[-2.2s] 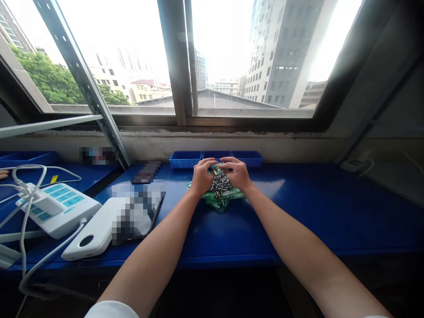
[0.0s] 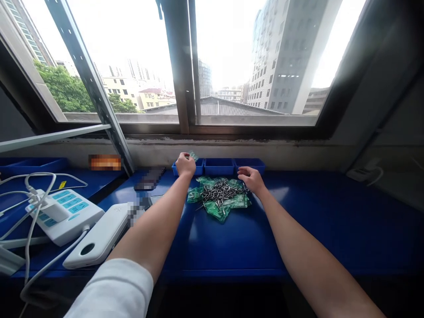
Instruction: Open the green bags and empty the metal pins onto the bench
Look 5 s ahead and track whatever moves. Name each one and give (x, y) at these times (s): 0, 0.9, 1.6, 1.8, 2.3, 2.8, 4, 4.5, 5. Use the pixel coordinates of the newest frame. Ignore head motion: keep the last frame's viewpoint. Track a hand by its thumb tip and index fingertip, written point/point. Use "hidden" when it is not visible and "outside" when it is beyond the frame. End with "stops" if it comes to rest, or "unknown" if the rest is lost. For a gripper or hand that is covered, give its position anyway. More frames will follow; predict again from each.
small green bag: hidden hidden hidden (209, 180) (223, 179) (207, 171) hidden hidden hidden
left hand: (191, 159)/(191, 157) (208, 179)/(211, 178) (208, 184)/(203, 180) (210, 180)/(206, 177) (219, 181)/(221, 178) (204, 171)/(200, 166) (210, 174)/(212, 174) (215, 182)/(218, 183) (221, 178)/(222, 177)
right hand: (239, 176)/(237, 170) (229, 182)/(226, 182) (232, 180)/(229, 180) (230, 180)/(227, 179) (230, 178)/(226, 177) (229, 179)/(230, 171) (229, 183)/(226, 183) (220, 188)/(220, 189) (227, 175)/(228, 184)

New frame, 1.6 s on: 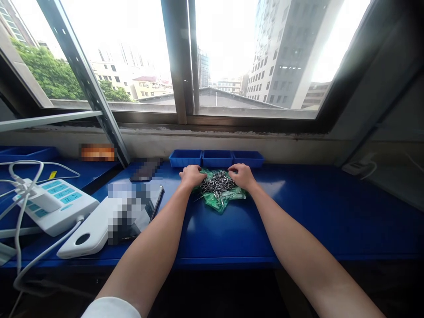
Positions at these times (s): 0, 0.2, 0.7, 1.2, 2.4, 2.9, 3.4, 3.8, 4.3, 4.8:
small green bag: hidden (208, 171) (222, 170) (206, 162) hidden hidden hidden hidden hidden hidden
metal pin: hidden hidden hidden hidden hidden hidden hidden (221, 167) (245, 153) hidden
left hand: (207, 175)/(202, 171) (209, 172)/(204, 168) (218, 172)/(220, 169) (203, 162)/(199, 157) (209, 165)/(211, 165) (214, 173)/(216, 174) (220, 169)/(221, 168) (218, 167)/(219, 167) (202, 169)/(203, 164) (214, 175)/(215, 173)
right hand: (231, 172)/(227, 172) (229, 172)/(226, 171) (229, 170)/(225, 168) (228, 171)/(229, 163) (227, 174)/(224, 175) (219, 179)/(218, 181) (226, 166)/(227, 175) (224, 169)/(222, 167) (240, 167)/(243, 155) (234, 167)/(234, 162)

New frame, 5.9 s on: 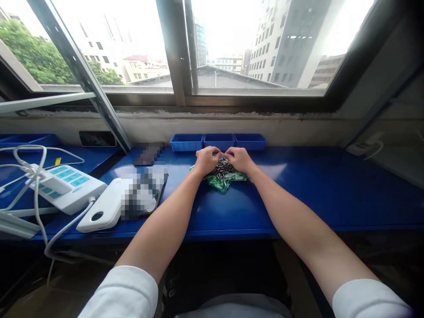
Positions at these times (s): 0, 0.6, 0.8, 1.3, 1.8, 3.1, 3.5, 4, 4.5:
metal pin: (223, 154) (238, 135) (246, 136) hidden hidden hidden hidden hidden hidden
metal pin: hidden hidden hidden hidden hidden hidden (224, 152) (224, 150) (240, 136)
left hand: (220, 153)/(222, 154) (212, 151)/(213, 149) (212, 152)/(213, 152) (215, 156)/(215, 154) (217, 158)/(214, 154) (227, 158)/(229, 151) (223, 154)/(225, 154) (220, 151)/(220, 151) (214, 155)/(214, 154)
right hand: (226, 155)/(224, 156) (237, 149)/(238, 139) (242, 151)/(245, 138) (241, 154)/(247, 139) (231, 152)/(232, 146) (224, 152)/(228, 145) (224, 151)/(226, 151) (228, 148)/(227, 150) (236, 154)/(240, 139)

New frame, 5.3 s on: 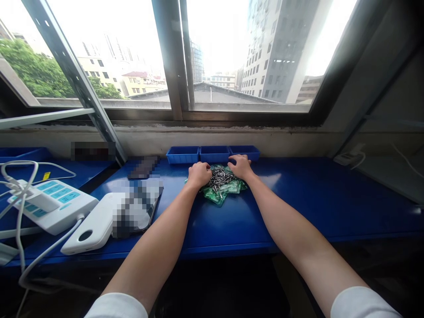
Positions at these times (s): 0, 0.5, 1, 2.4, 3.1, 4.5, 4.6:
metal pin: hidden hidden hidden (219, 165) (239, 149) hidden hidden
left hand: (208, 170)/(210, 169) (211, 172)/(211, 172) (215, 173)/(216, 175) (216, 165)/(217, 167) (210, 164)/(211, 163) (213, 171)/(214, 173) (213, 170)/(214, 172)
right hand: (229, 163)/(229, 159) (219, 173)/(218, 172) (219, 175)/(217, 174) (220, 165)/(220, 168) (234, 159)/(239, 151) (221, 174)/(220, 174) (221, 173)/(219, 173)

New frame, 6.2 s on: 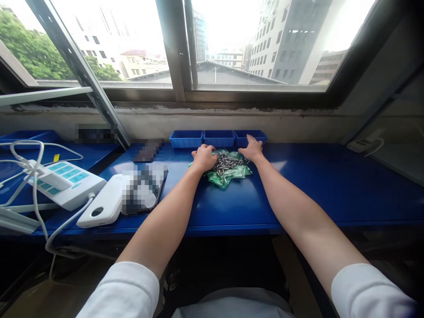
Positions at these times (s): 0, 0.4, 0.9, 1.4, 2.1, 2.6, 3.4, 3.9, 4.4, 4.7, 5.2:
left hand: (216, 154)/(216, 152) (220, 157)/(218, 157) (221, 159)/(219, 161) (222, 155)/(222, 156) (215, 149)/(217, 155) (216, 144)/(215, 143) (219, 152)/(217, 154) (222, 158)/(219, 159) (220, 158)/(217, 160) (219, 156)/(218, 158) (222, 153)/(222, 153)
right hand: (241, 150)/(246, 136) (233, 148)/(234, 144) (225, 159)/(225, 160) (226, 151)/(225, 153) (225, 147)/(225, 149) (230, 144)/(229, 142) (240, 151)/(245, 137) (224, 154)/(224, 152) (223, 159)/(223, 161) (222, 158)/(222, 157) (222, 154)/(220, 154)

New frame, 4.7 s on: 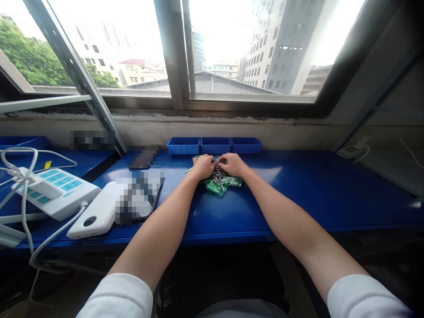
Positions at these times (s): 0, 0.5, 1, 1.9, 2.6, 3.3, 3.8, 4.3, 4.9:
metal pin: hidden hidden (221, 156) (236, 140) hidden hidden hidden hidden hidden
left hand: (216, 163)/(215, 165) (218, 160)/(219, 160) (218, 160)/(220, 159) (216, 155)/(213, 148) (218, 162)/(216, 160) (217, 165)/(217, 165) (215, 165)/(218, 163) (213, 166)/(213, 168) (217, 158)/(218, 158)
right hand: (219, 164)/(219, 163) (219, 161)/(217, 161) (223, 157)/(222, 160) (238, 148)/(239, 142) (239, 156)/(244, 143) (219, 163)/(219, 159) (218, 166)/(216, 166) (218, 166)/(217, 166) (219, 160)/(216, 159)

